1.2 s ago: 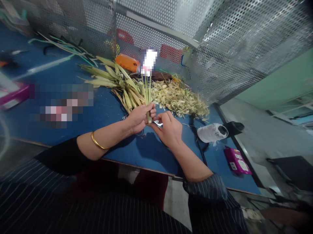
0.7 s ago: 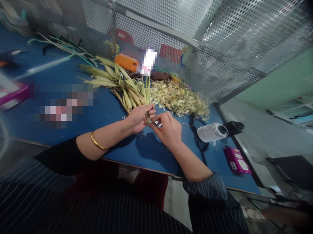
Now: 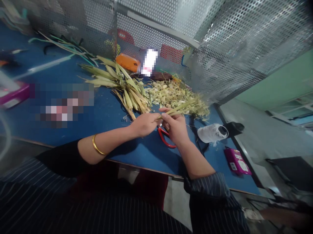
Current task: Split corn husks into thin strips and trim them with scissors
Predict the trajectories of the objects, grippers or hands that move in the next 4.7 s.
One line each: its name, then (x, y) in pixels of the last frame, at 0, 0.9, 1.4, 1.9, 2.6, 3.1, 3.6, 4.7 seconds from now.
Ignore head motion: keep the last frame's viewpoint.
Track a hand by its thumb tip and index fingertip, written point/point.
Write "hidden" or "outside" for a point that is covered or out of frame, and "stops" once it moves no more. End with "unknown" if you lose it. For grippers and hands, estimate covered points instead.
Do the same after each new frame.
bundle of green corn husk strips: (177, 109) (167, 108) (166, 107) (167, 107) (177, 97) (177, 95) (150, 123) (130, 112)
left hand: (162, 119)/(161, 124) (157, 108)/(155, 114) (156, 108)/(154, 114) (155, 108)/(152, 114) (140, 89)/(140, 93) (145, 108)/(141, 109) (163, 110)/(164, 119) (150, 107)/(151, 112)
right hand: (162, 113)/(161, 111) (180, 104)/(182, 106) (178, 106)/(180, 105) (180, 104)/(182, 105) (202, 99)/(203, 102) (206, 99)/(205, 102) (167, 112)/(167, 113) (173, 113)/(174, 110)

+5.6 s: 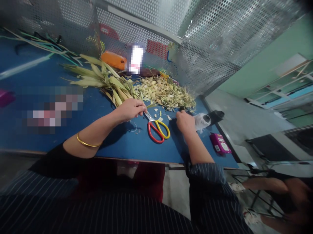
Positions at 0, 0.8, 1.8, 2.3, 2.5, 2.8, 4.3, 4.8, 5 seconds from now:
bundle of green corn husk strips: (134, 112) (135, 113) (133, 131) (129, 124) (129, 123) (127, 124) (128, 124) (123, 117) (123, 117)
red and yellow handled scissors: (155, 125) (155, 125) (155, 125) (155, 125) (155, 125) (155, 125) (173, 131) (166, 129) (168, 134)
spool of white thread: (202, 121) (194, 124) (186, 117) (187, 117) (189, 118) (193, 118) stops
left hand: (146, 109)/(146, 114) (146, 110)/(146, 115) (151, 117)/(151, 119) (147, 111)/(147, 113) (147, 110)/(147, 112) (147, 108)/(146, 111) (148, 109)/(147, 112) (145, 101)/(144, 105) (145, 101)/(144, 104)
right hand: (180, 117)/(177, 117) (161, 119)/(160, 121) (162, 123)/(164, 119) (184, 117)/(191, 108) (188, 119)/(192, 108) (170, 128)/(171, 121) (168, 126)/(167, 128) (165, 132)/(170, 129) (159, 118)/(159, 116)

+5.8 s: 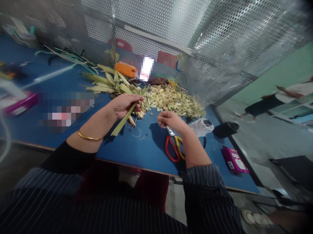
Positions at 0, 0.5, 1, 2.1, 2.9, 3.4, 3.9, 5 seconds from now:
bundle of green corn husk strips: (125, 119) (130, 123) (131, 124) stops
left hand: (143, 98)/(144, 100) (151, 107)/(149, 110) (153, 110)/(151, 113) (156, 110)/(155, 114) (155, 110)/(152, 114) (154, 109)/(152, 114) (152, 108)/(151, 112) (154, 112)/(153, 116)
right hand: (157, 118)/(159, 121) (153, 113)/(150, 110) (152, 113)/(153, 115) (159, 108)/(157, 108) (154, 112)/(155, 115) (160, 109)/(162, 112) (163, 108)/(165, 111) (169, 105)/(169, 107)

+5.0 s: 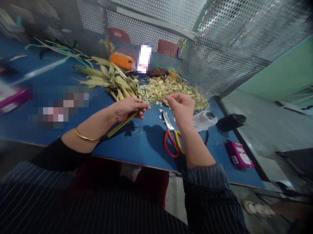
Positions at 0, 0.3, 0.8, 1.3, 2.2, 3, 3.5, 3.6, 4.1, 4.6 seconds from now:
bundle of green corn husk strips: (128, 120) (128, 118) (118, 110) (134, 107) (125, 106) (122, 106) (122, 103) (120, 103) (133, 110) (117, 104)
left hand: (150, 105)/(149, 109) (150, 106)/(148, 110) (145, 105)/(144, 108) (151, 104)/(149, 108) (149, 101)/(150, 103) (144, 111)/(143, 114) (145, 96)/(146, 99) (144, 96)/(145, 99) (150, 113)/(151, 117) (144, 102)/(143, 106)
right hand: (167, 96)/(167, 99) (170, 95)/(170, 99) (166, 99)/(165, 103) (157, 105)/(159, 108) (152, 107)/(154, 112) (155, 106)/(156, 113) (149, 111)/(149, 115) (147, 114)/(147, 118) (160, 102)/(161, 108) (149, 112)/(150, 117)

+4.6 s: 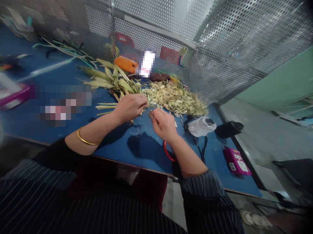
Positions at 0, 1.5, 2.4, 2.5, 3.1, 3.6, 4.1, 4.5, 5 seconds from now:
bundle of green corn husk strips: (120, 106) (124, 114) (131, 126) (131, 127) (130, 127) (132, 125) (132, 131) (133, 134) (133, 139)
left hand: (146, 106)/(145, 108) (148, 108)/(148, 112) (152, 107)/(152, 109) (152, 107)/(152, 109) (149, 111)/(151, 108) (151, 107)/(149, 108) (151, 113)/(151, 116) (151, 116)/(150, 118) (151, 117)/(149, 119)
right hand: (151, 115)/(151, 120) (150, 115)/(151, 121) (147, 112)/(147, 115) (149, 111)/(149, 116) (153, 111)/(154, 115) (157, 109)/(158, 109) (155, 111)/(154, 114) (152, 116)/(152, 119) (153, 121)/(152, 124)

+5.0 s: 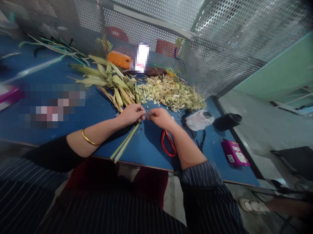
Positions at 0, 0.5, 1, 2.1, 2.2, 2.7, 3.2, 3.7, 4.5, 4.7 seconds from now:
bundle of green corn husk strips: (131, 136) (131, 139) (130, 140) (133, 135) (133, 135) (135, 134) (125, 131) (126, 132) (130, 131) (130, 127)
left hand: (147, 114)/(146, 116) (144, 119)/(145, 121) (145, 120)/(146, 122) (148, 115)/(146, 113) (148, 115)/(147, 113) (146, 113)/(147, 112) (144, 111)/(145, 113) (145, 109)/(147, 111) (145, 108)/(145, 110) (143, 105)/(142, 108)
right hand: (150, 117)/(149, 120) (147, 113)/(148, 117) (146, 109)/(146, 113) (150, 113)/(148, 112) (149, 113)/(145, 111) (149, 116)/(145, 116) (148, 115)/(145, 116) (146, 113)/(145, 110) (150, 111)/(150, 111) (152, 112)/(152, 111)

